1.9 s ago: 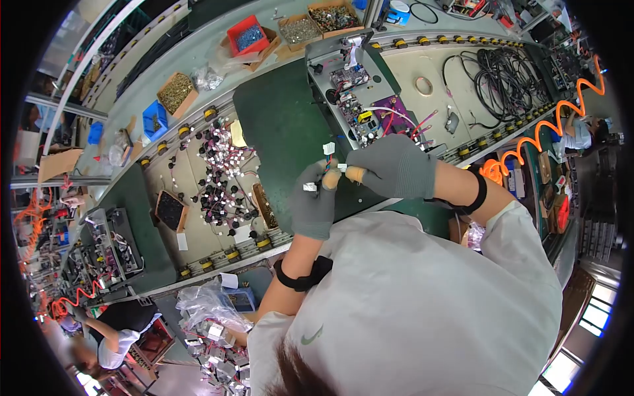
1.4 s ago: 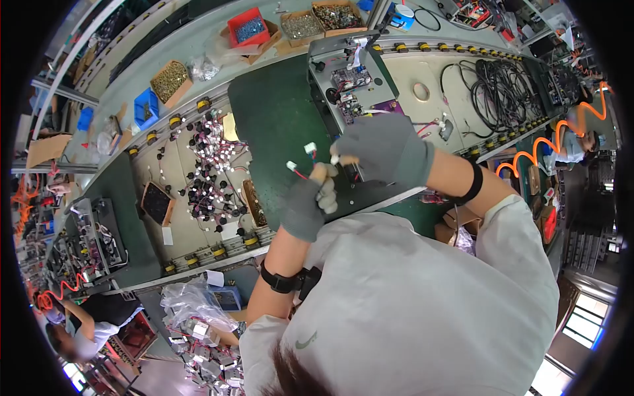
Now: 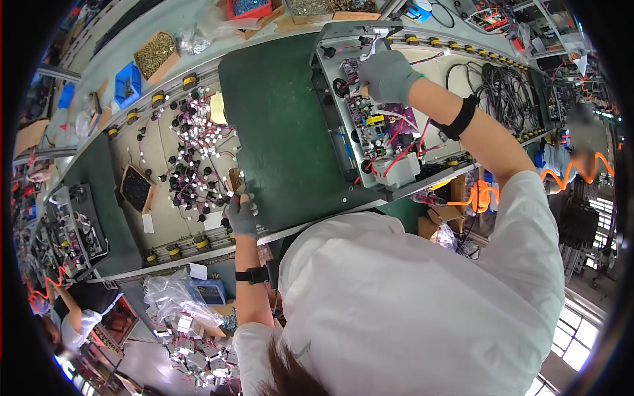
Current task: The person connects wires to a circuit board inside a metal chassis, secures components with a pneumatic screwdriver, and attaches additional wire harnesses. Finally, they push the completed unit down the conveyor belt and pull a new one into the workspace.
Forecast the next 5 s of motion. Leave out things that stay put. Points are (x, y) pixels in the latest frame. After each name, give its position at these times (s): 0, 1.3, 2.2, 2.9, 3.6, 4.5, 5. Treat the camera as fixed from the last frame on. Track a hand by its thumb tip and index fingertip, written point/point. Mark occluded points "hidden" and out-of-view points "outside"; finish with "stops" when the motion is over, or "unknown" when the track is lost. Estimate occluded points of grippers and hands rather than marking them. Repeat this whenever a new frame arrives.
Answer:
twisted red-blue wire harness: (362, 88) (396, 99) (388, 100) stops
wire harness with white connectors: (241, 194) (205, 208) (220, 204) (222, 205) (225, 210) (225, 215) (226, 218)
left hand: (244, 194)/(244, 187) (207, 206)/(200, 201) (226, 204)/(218, 194) (228, 209)/(220, 197) (233, 213)/(224, 204) (232, 214)/(227, 210) (233, 217)/(227, 209)
right hand: (372, 86)/(375, 83) (433, 120)/(428, 116) (421, 138)/(414, 126) (417, 136)/(416, 127) (415, 139)/(415, 132) (419, 140)/(425, 131) (423, 137)/(423, 130)

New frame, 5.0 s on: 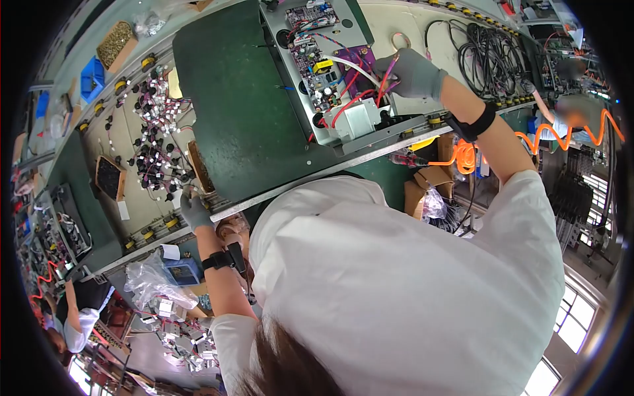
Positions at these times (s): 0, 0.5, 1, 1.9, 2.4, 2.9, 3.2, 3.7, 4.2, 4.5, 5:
wire harness with white connectors: (187, 193) (188, 192) (186, 175) (295, 132) (240, 126) (172, 184) hidden hidden hidden hidden hidden
short red-black wire with white connectors: hidden hidden hidden hidden hidden hidden hidden (176, 130) (256, 92) (305, 113) (293, 124)
left hand: (193, 191)/(188, 184) (194, 195)/(188, 187) (190, 180)/(187, 169) (300, 134)/(294, 119) (210, 133)/(213, 128) (171, 182)/(170, 180) (181, 152)/(178, 144) (182, 133)/(178, 131) (254, 99)/(244, 93) (298, 135)/(292, 119) (288, 120)/(288, 116)
right hand: (388, 84)/(386, 76) (384, 82)/(386, 74) (386, 85)/(380, 77) (330, 139)/(319, 123) (330, 142)/(324, 128) (343, 130)/(350, 125) (361, 123)/(366, 121) (358, 128)/(368, 124) (324, 119)/(318, 97) (307, 128)/(300, 107) (317, 133)/(305, 115)

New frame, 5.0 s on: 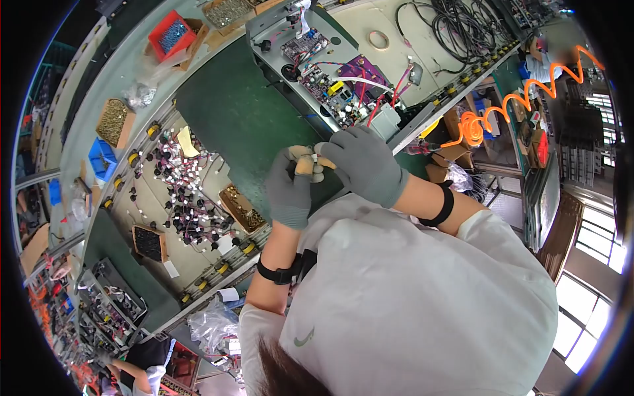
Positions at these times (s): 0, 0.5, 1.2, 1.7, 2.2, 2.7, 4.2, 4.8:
gray metal chassis with circuit boards: (335, 82) (328, 84) (327, 87) (331, 90) stops
short red-black wire with white connectors: (315, 158) (364, 88) (377, 103) (378, 103) (376, 105) (375, 101) (364, 107) (363, 109)
left hand: (310, 156)/(308, 152) (317, 132)/(316, 125) (319, 115)/(312, 127) (322, 115)/(317, 119) (322, 116)/(313, 118) (322, 115)/(316, 117) (313, 120)/(306, 121) (314, 118)/(306, 119)
right hand: (337, 160)/(323, 149) (372, 88)/(374, 87) (384, 98)/(389, 99) (382, 100)/(387, 101) (381, 101)/(386, 100) (384, 94)/(386, 93) (377, 101)/(368, 100) (376, 102)/(367, 100)

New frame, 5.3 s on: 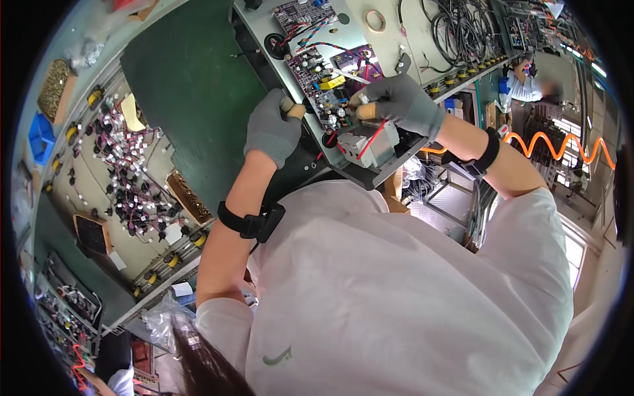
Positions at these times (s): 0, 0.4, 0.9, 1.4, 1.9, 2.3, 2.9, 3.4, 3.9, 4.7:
gray metal chassis with circuit boards: (331, 79) (328, 77) (328, 77) (328, 77) (328, 78) (328, 79) (326, 79) (323, 81) (322, 83) (337, 59)
short red-black wire with white connectors: (357, 103) (356, 105) (349, 109) (345, 111) (343, 110) (344, 108) (350, 114) (343, 121) (353, 125) (353, 125)
left hand: (299, 109)/(287, 109) (299, 108)/(286, 107) (299, 109)/(286, 107) (299, 107)/(289, 108) (298, 107)/(289, 106) (298, 105)/(288, 108) (299, 108)/(287, 111) (298, 112)/(286, 110) (298, 115)/(285, 116) (340, 124)/(354, 108)
right hand: (363, 117)/(355, 103) (372, 104)/(361, 98) (367, 109)/(366, 106) (366, 105)/(358, 102) (360, 106)/(357, 101) (358, 106)/(360, 99) (364, 108)/(357, 108) (363, 106)/(363, 105) (395, 119)/(389, 115) (412, 124)/(413, 115)

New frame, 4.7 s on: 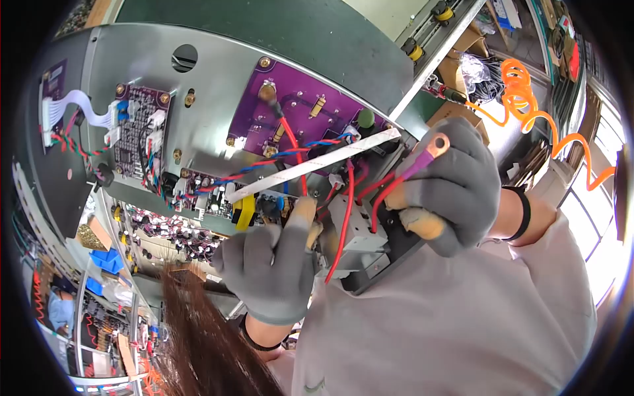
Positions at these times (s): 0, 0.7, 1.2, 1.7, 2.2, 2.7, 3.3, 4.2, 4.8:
gray metal chassis with circuit boards: (223, 158) (213, 168) (240, 190) (273, 145) (247, 187) (254, 185) (226, 199) (224, 199) (224, 181)
left hand: (289, 245)/(299, 209) (247, 216)/(183, 206) (213, 186)/(201, 174) (238, 178)/(218, 173) (180, 191)/(181, 184) (210, 263)/(214, 240) (187, 239)/(187, 218) (257, 217)/(248, 205) (232, 181)/(226, 175)
right hand: (405, 216)/(405, 197) (411, 208)/(409, 197) (438, 170)/(426, 169) (473, 31)/(466, 52) (460, 99)/(448, 124) outside (355, 107)/(345, 66) (356, 105)/(349, 66) (355, 99)/(348, 62)

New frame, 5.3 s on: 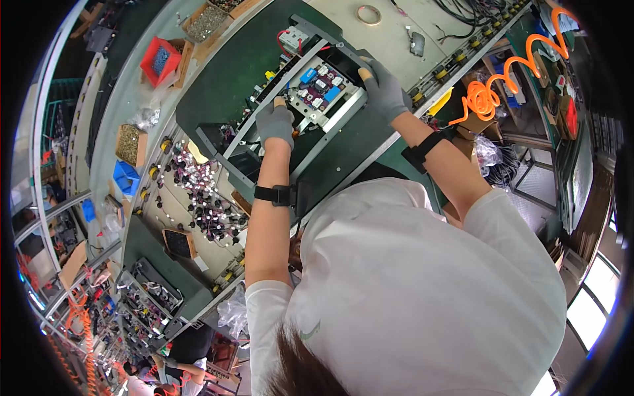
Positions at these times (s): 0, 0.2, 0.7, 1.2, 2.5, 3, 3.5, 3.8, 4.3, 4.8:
gray metal chassis with circuit boards: (283, 103) (283, 103) (282, 104) (283, 103) (284, 103) (283, 103) (284, 104) (284, 104) (285, 104) (288, 118)
left hand: (279, 96)/(289, 108) (280, 95)/(286, 111) (290, 96)/(286, 99) (287, 98)/(279, 99) (293, 103)/(282, 105) (288, 98)/(285, 100) (285, 107)/(276, 101) (291, 144)/(283, 137) (310, 126)/(297, 128) (305, 172)/(298, 159)
right hand: (363, 72)/(363, 60) (363, 73)/(363, 60) (362, 72)/(363, 60) (363, 71)/(364, 61) (363, 72)/(364, 61) (363, 72)/(364, 61) (363, 72)/(364, 62) (363, 72)/(364, 62) (365, 72)/(366, 61) (389, 83)/(386, 74)

